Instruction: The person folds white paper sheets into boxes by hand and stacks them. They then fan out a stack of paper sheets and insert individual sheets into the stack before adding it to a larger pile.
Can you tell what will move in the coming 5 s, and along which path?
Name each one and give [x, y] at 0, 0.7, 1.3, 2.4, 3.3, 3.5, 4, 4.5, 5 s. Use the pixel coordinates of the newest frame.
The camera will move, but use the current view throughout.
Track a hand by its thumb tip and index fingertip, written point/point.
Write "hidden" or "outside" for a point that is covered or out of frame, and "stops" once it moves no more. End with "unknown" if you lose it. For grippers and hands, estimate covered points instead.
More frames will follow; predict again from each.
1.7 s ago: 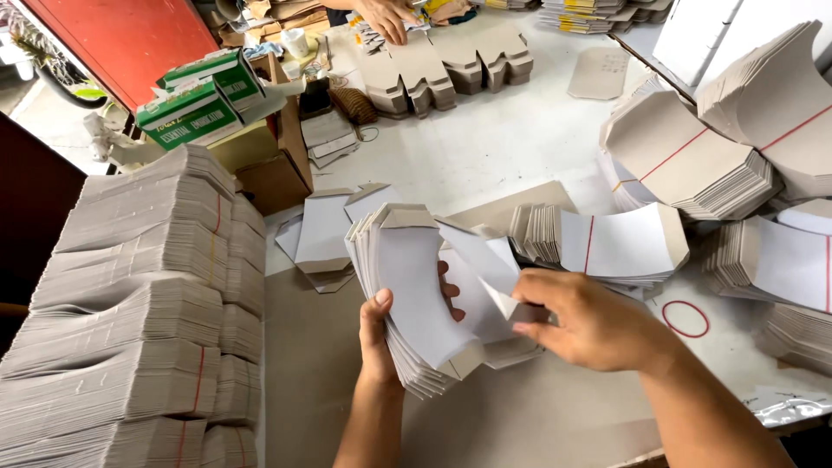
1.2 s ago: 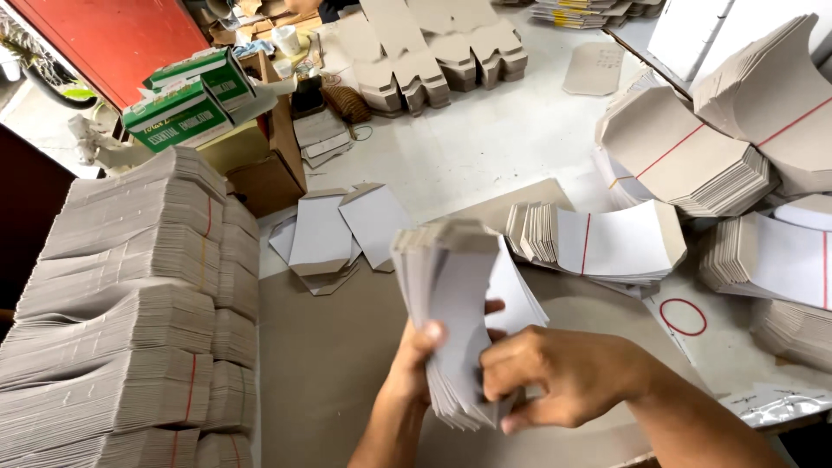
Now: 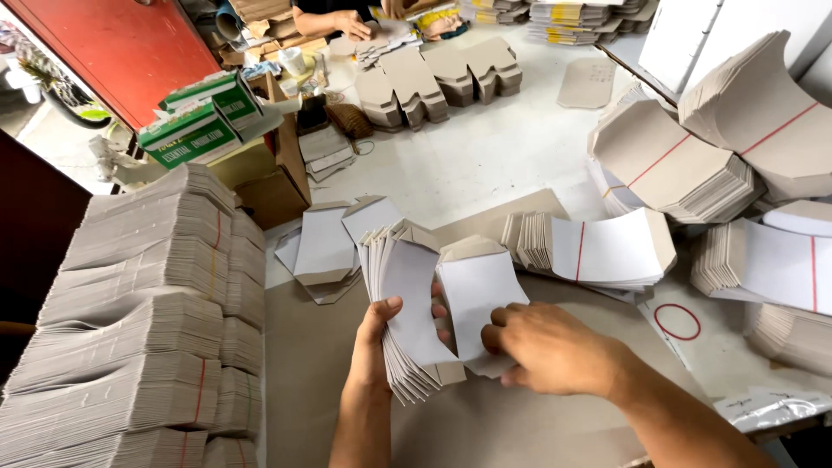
thick stack of folded white and tan paper sheets: [406, 309] [469, 355] [421, 326] [483, 358] [435, 320] [447, 324] [484, 358] [404, 321] [414, 323]
white paper sheet with tan flaps: hidden hidden hidden hidden hidden hidden [460, 266] [467, 295] [462, 302]
left hand: [394, 301]/[428, 286] [450, 357]/[482, 306] [416, 330]/[455, 297] [479, 379]/[507, 331] [413, 312]/[452, 286] [430, 338]/[470, 300] [481, 379]/[507, 338] [397, 319]/[433, 299] [402, 316]/[429, 301]
right hand: [514, 388]/[500, 356] [497, 369]/[484, 339] [507, 333]/[500, 288] [529, 288]/[519, 259] [480, 418]/[518, 365] [496, 416]/[501, 359] [519, 287]/[514, 266] [539, 326]/[501, 316] [512, 327]/[500, 325]

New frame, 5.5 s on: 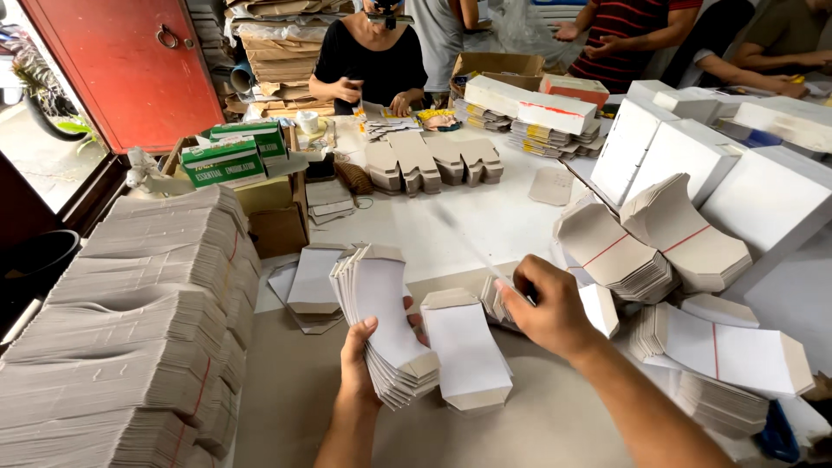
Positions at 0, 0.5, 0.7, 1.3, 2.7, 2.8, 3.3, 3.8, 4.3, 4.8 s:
thick stack of folded white and tan paper sheets: [383, 325] [420, 345] [437, 339] [463, 354] [455, 349] [463, 351] [457, 345] [465, 349] [490, 357] [414, 303]
white paper sheet with tan flaps: [471, 247] [455, 310] hidden hidden hidden hidden hidden hidden hidden hidden
left hand: [374, 324]/[410, 303] [402, 328]/[434, 329] [422, 334]/[451, 326] [456, 386]/[472, 353] [447, 353]/[463, 331] [456, 365]/[474, 343] [456, 362]/[485, 356] [457, 337]/[486, 349] [477, 347]/[514, 363] [402, 306]/[429, 283]
right hand: [491, 305]/[511, 302] [458, 411]/[484, 384] [473, 416]/[471, 402] [500, 310]/[499, 287] [493, 368]/[487, 344] [499, 326]/[496, 299] [516, 309]/[512, 260] [557, 277]/[563, 264] [515, 289]/[517, 266] [482, 371]/[468, 333]

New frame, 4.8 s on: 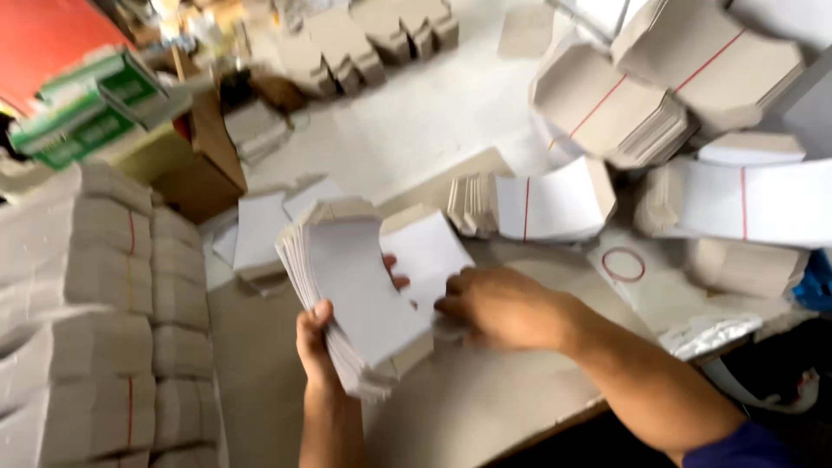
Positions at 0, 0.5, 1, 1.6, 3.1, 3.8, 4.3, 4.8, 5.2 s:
thick stack of folded white and tan paper sheets: [354, 292] [364, 285] [430, 313] [322, 276] [338, 271] [425, 311] [383, 280] [410, 303] [338, 344]
left hand: [329, 309]/[375, 256] [356, 304]/[395, 261] [426, 341]/[465, 306] [284, 299]/[327, 254] [337, 289]/[351, 256] [411, 343]/[437, 292] [362, 293]/[388, 253] [404, 349]/[389, 271] [368, 359]/[300, 298]
right hand: [460, 345]/[437, 304] [479, 325]/[483, 311] [470, 248]/[452, 239] [471, 373]/[454, 359] [463, 334]/[434, 301] [479, 262]/[491, 234] [474, 333]/[467, 322] [471, 301]/[475, 265] [479, 333]/[459, 327]

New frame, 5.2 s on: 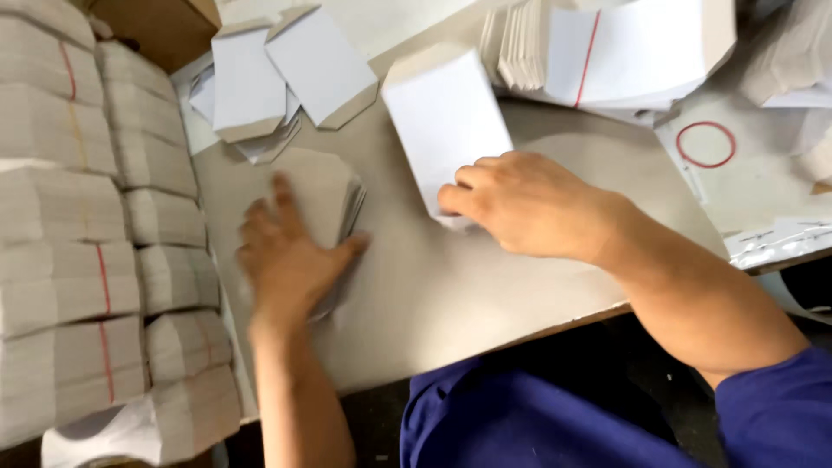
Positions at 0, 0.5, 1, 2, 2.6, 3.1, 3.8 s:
thick stack of folded white and tan paper sheets: [312, 227] [286, 246] stops
thin stack of folded white and tan paper sheets: hidden [362, 195] [372, 271] [375, 275] [390, 299] [366, 290] [382, 318]
left hand: [356, 239]/[269, 173] [375, 236]/[364, 166] [393, 319]/[409, 230] [385, 297]/[405, 229] [411, 336]/[431, 255] [373, 313]/[393, 241] [351, 272]/[393, 258]
right hand: [481, 210]/[456, 203] [442, 286]/[441, 276] [465, 194]/[428, 161] [477, 224]/[451, 217] [452, 216]/[420, 169] [441, 279]/[471, 220] [414, 252]/[391, 231]

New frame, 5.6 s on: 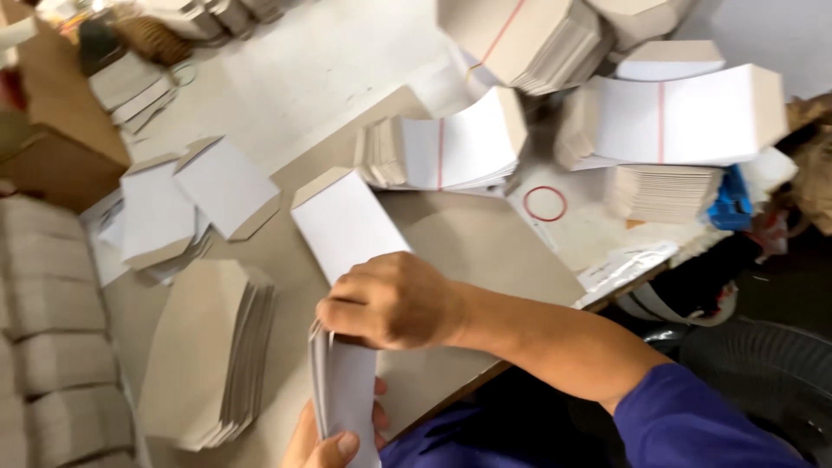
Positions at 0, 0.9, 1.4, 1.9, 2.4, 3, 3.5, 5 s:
thin stack of folded white and tan paper sheets: [346, 403] [296, 362] [318, 398] [304, 358] [317, 382] [342, 369] [298, 388] [356, 387]
left hand: outside/[364, 406] [266, 395]/[311, 331] [306, 436]/[348, 357] [275, 380]/[324, 327] [300, 403]/[337, 339] [318, 396]/[368, 327] [284, 407]/[317, 340] [333, 429]/[368, 345]
right hand: [328, 326]/[327, 323] [384, 410]/[359, 400] [348, 306]/[304, 272] [388, 378]/[365, 373] [381, 298]/[356, 278] [386, 382]/[366, 362] [397, 298]/[371, 295] [357, 307]/[352, 283]

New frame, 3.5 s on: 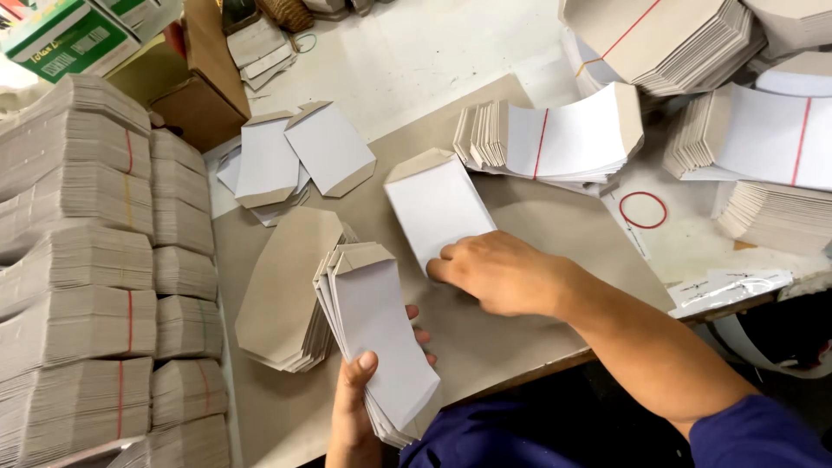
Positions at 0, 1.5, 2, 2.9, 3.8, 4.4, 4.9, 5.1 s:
thin stack of folded white and tan paper sheets: [377, 341] [431, 351] [372, 347] [370, 339] [376, 335] [411, 343] [383, 326] [433, 355]
left hand: [368, 352]/[394, 303] [412, 381]/[443, 316] [357, 362]/[388, 305] [364, 358]/[389, 304] [374, 361]/[385, 297] [412, 382]/[425, 311] [377, 345]/[415, 297] [405, 396]/[447, 315]
right hand: [476, 278]/[452, 270] [446, 276]/[447, 252] [467, 300]/[444, 294] [469, 294]/[442, 292] [467, 294]/[448, 286] [458, 285]/[447, 251] [484, 383]/[468, 372] [455, 310]/[450, 285]

